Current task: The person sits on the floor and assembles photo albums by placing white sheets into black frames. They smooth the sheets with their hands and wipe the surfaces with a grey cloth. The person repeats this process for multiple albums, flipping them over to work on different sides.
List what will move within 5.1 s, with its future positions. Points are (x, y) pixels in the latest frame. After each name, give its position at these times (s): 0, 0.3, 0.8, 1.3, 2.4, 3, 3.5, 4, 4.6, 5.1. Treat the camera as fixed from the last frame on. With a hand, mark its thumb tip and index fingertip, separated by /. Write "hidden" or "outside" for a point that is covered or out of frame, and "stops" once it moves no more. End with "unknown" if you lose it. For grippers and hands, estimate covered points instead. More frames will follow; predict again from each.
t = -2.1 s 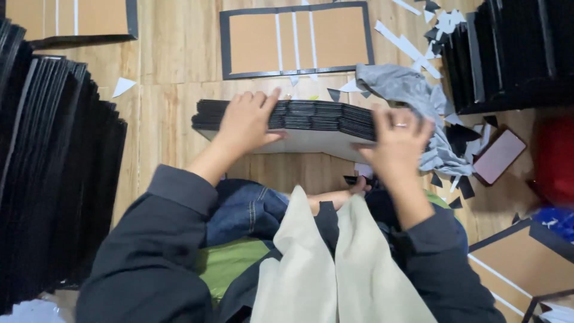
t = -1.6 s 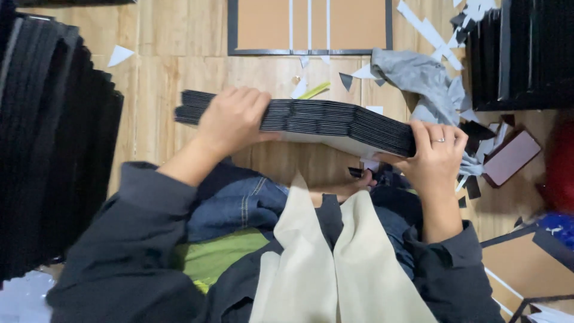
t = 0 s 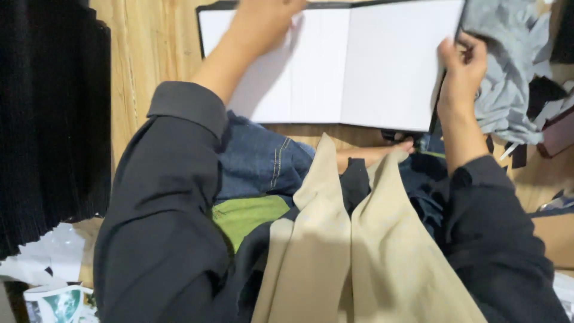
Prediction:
stack of black album covers with white lining: (327, 63) (319, 61) (315, 60) (316, 62) (317, 61) (314, 63) (317, 65) (328, 65) (316, 65) (317, 63)
left hand: (291, 27)/(311, 6) (295, 62)/(323, 32) (363, 81)/(339, 53) (323, 50)/(318, 31) (344, 54)/(324, 15) (214, 3)/outside (226, 35)/(211, 46) (229, 23)/(217, 39) (228, 15)/(201, 36) (240, 8)/(204, 4)
right hand: (447, 42)/(463, 35) (430, 48)/(436, 43) (440, 50)/(418, 38) (425, 58)/(426, 55) (407, 56)/(413, 48) (449, 46)/(446, 52) (432, 32)/(435, 50) (440, 31)/(439, 52) (415, 34)/(433, 51) (387, 50)/(437, 36)

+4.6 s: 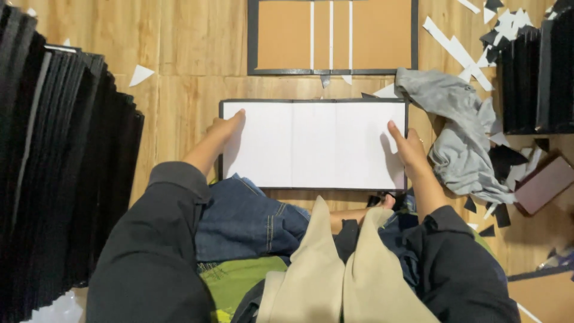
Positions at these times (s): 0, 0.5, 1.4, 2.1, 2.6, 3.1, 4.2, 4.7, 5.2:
brown cardboard cover with black border: (333, 34) (333, 34) (333, 34) (333, 34) (335, 49) (337, 56) hidden hidden hidden
left hand: (243, 111)/(221, 124) (253, 107)/(226, 103) (287, 135)/(274, 104) (276, 61)/(249, 57) (270, 66)/(242, 57) (285, 67)/(257, 62) unknown
right hand: (389, 123)/(408, 133) (369, 134)/(408, 123) (345, 148)/(355, 133) (354, 159)/(368, 114) (353, 160)/(368, 116) (354, 159)/(370, 116) (350, 156)/(367, 114) (349, 152)/(365, 112) (348, 156)/(362, 113)

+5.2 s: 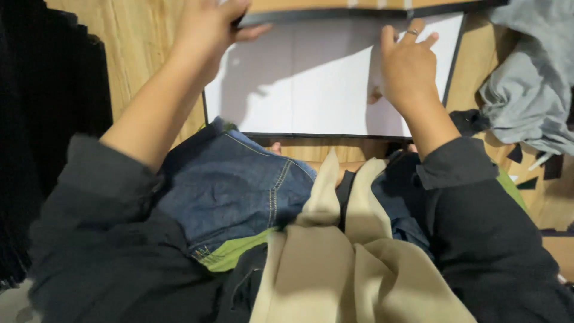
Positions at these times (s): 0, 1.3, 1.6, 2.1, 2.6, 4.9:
right hand: (368, 101)/(396, 37) (439, 108)/(444, 96) (391, 176)/(406, 185) (428, 106)/(425, 88) (389, 110)/(395, 119) (367, 284)/(343, 280)

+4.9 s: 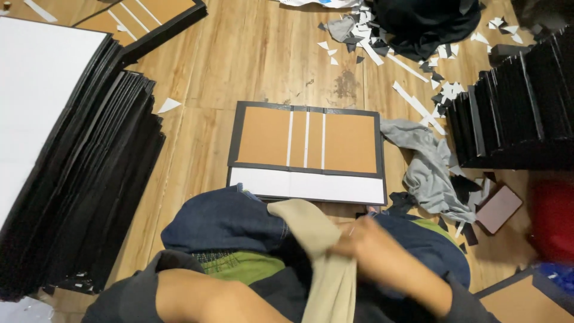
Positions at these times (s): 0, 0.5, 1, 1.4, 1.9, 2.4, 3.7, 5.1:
brown cardboard cover with black border: (307, 139) (307, 139) (298, 152) (303, 140) (301, 160) (295, 172) (304, 166) (301, 161)
right hand: (347, 256)/(331, 254) (398, 148)/(387, 137) (364, 153)/(370, 143) (370, 150)/(379, 147) (372, 160)/(383, 162) (373, 168)/(377, 173) (360, 167)/(380, 170) (342, 166)/(354, 142)

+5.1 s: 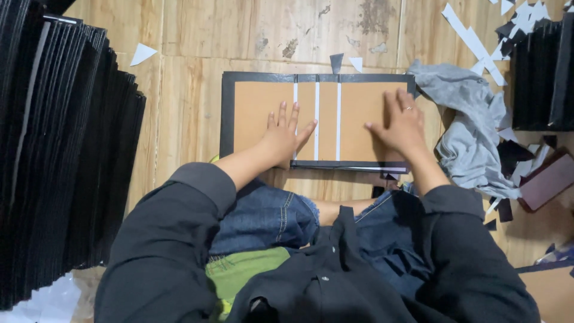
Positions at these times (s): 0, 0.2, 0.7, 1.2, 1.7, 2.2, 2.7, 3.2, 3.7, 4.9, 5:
left hand: (282, 170)/(312, 123) (279, 170)/(313, 124) (292, 167)/(313, 125) (302, 157)/(319, 114) (287, 145)/(296, 92) (303, 164)/(314, 109) (291, 149)/(292, 95) (280, 153)/(290, 98) (302, 168)/(319, 119) (303, 114)/(300, 80) (299, 108)/(295, 77)
right hand: (369, 127)/(387, 93) (379, 122)/(414, 99) (347, 138)/(351, 111) (323, 152)/(322, 124) (358, 120)/(372, 95) (327, 146)/(333, 115) (344, 137)/(358, 109) (354, 130)/(368, 104) (329, 151)/(333, 121) (336, 104)/(344, 79) (345, 98)/(352, 77)

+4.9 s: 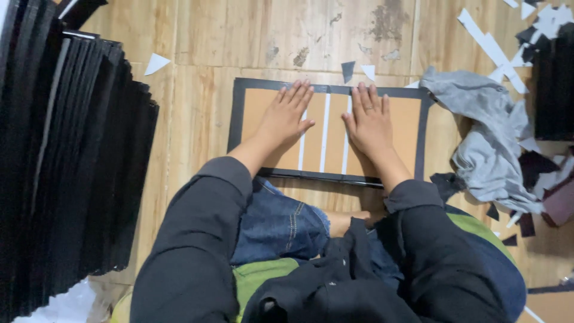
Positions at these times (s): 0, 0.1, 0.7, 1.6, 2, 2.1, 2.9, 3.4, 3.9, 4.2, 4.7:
white paper sheet: hidden hidden hidden hidden hidden hidden (315, 17) (315, 17) (294, 7) (290, 3) (322, 63)
left hand: (312, 123)/(310, 89) (308, 117)/(304, 87) (292, 126)/(270, 81) (286, 137)/(264, 83) (241, 66)/(229, 57) (245, 68)/(236, 58) (333, 80)/(332, 62) (328, 75)/(330, 39) (332, 84)/(330, 59) (322, 76)/(318, 70) (244, 22)/(241, 18)
right hand: (346, 114)/(355, 88) (355, 108)/(362, 86) (364, 113)/(386, 86) (367, 112)/(385, 88) (371, 110)/(385, 87) (371, 110)/(386, 86) (404, 58)/(405, 50) (394, 58)/(401, 51) (366, 33)/(369, 17) (354, 10)/(349, 12) (440, 85)/(433, 91)

